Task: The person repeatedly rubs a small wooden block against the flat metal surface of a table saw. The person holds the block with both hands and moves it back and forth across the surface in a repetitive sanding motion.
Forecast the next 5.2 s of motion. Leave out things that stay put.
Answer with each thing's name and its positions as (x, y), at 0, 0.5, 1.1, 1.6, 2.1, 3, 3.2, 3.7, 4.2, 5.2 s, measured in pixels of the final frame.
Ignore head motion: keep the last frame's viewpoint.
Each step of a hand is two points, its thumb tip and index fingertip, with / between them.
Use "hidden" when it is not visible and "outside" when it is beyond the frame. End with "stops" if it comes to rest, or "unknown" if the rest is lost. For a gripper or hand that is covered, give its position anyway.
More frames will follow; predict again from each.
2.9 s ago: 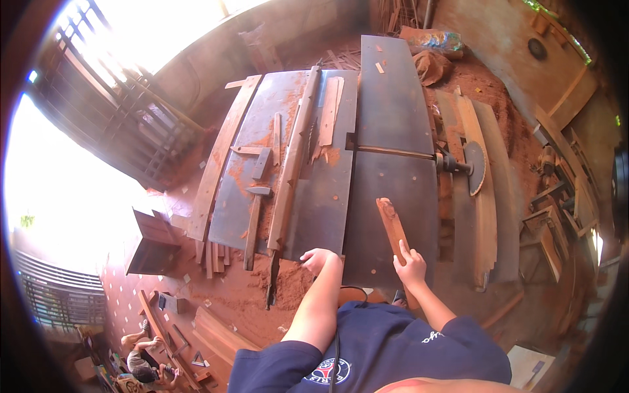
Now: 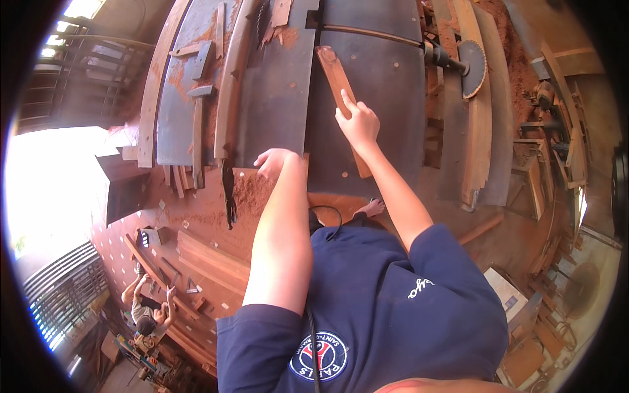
reddish-brown wooden block: (347, 106) (334, 131) (341, 141) (397, 95) (378, 129) (385, 125) (377, 93) (376, 131) (374, 88) (411, 111)
right hand: (340, 111)/(343, 91) (325, 140)/(331, 114) (334, 155)/(339, 129) (397, 111)/(401, 89) (383, 148)/(379, 126) (384, 144)/(386, 121) (376, 109)/(375, 86) (376, 153)/(376, 131) (368, 96)/(371, 77) (404, 121)/(413, 106)

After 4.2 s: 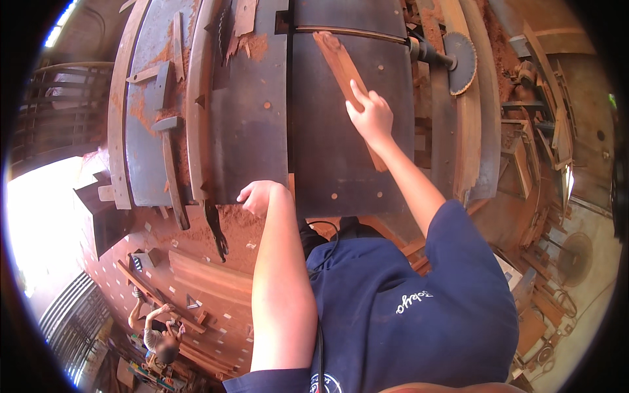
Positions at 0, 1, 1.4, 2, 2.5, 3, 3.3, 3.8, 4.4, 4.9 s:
reddish-brown wooden block: (356, 94) (398, 116) (399, 153) (401, 160) (395, 180) (405, 121) (404, 165) (411, 118) (402, 169) (395, 144)
left hand: (237, 197)/(253, 197) (238, 192)/(254, 192) (234, 184)/(250, 183) (233, 179)/(248, 178) (223, 179)/(241, 174) (229, 183)/(249, 176) (229, 190)/(248, 184) (231, 185)/(250, 180) (229, 190)/(247, 184) (230, 184)/(248, 178)
right hand: (350, 104)/(351, 82) (390, 127)/(399, 110) (391, 164)/(402, 146) (389, 178)/(409, 159) (384, 215)/(400, 197) (395, 157)/(409, 136) (396, 211)/(408, 190) (397, 156)/(412, 136) (392, 214)/(404, 194) (382, 184)/(396, 162)

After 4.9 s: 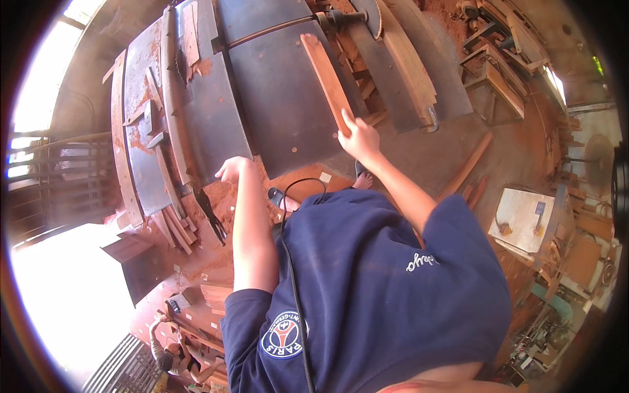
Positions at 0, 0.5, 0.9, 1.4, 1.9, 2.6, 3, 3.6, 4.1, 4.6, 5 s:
reddish-brown wooden block: (335, 94) (337, 114) (296, 86) (312, 126) (279, 107) (294, 104) (296, 104) (308, 96) (296, 90) (326, 119) (303, 88)
right hand: (341, 133)/(344, 109) (356, 160)/(353, 136) (305, 121)/(303, 98) (346, 169)/(336, 147) (299, 146)/(290, 121) (314, 144)/(308, 120) (320, 142)/(313, 121) (336, 132)/(324, 111) (320, 120)/(308, 100) (347, 150)/(340, 125) (300, 97)/(296, 77)

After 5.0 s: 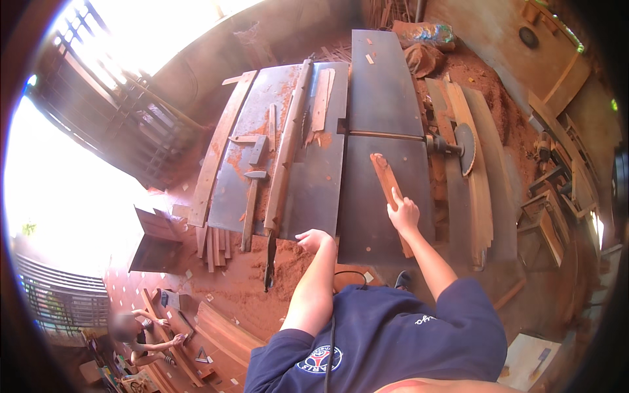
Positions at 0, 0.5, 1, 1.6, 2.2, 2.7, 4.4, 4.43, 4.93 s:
reddish-brown wooden block: (395, 198) (397, 219) (400, 180) (404, 221) (398, 180) (409, 244) (382, 187) (381, 187) (380, 235)
right hand: (390, 205)/(394, 187) (393, 227)/(398, 210) (394, 184)/(400, 167) (399, 229)/(402, 210) (391, 181)/(393, 164) (406, 258)/(410, 236) (376, 191)/(375, 173) (375, 191)/(374, 173) (377, 246)/(374, 226)

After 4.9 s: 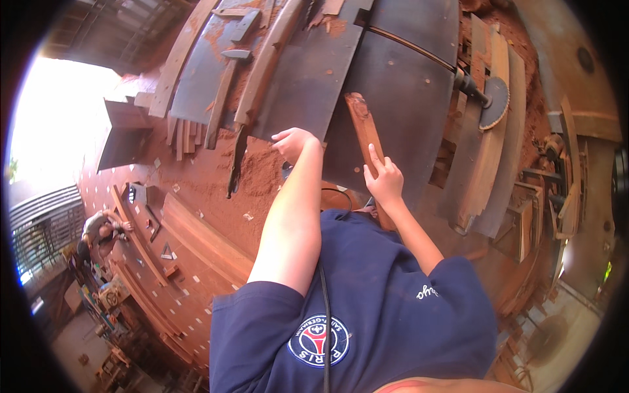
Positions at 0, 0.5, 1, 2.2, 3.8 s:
reddish-brown wooden block: (372, 156) (381, 92) (404, 127) (398, 102) (380, 106)
right hand: (366, 167)/(369, 143) (376, 96)/(381, 74) (400, 138)/(403, 116) (392, 113)/(398, 90) (373, 113)/(377, 88)

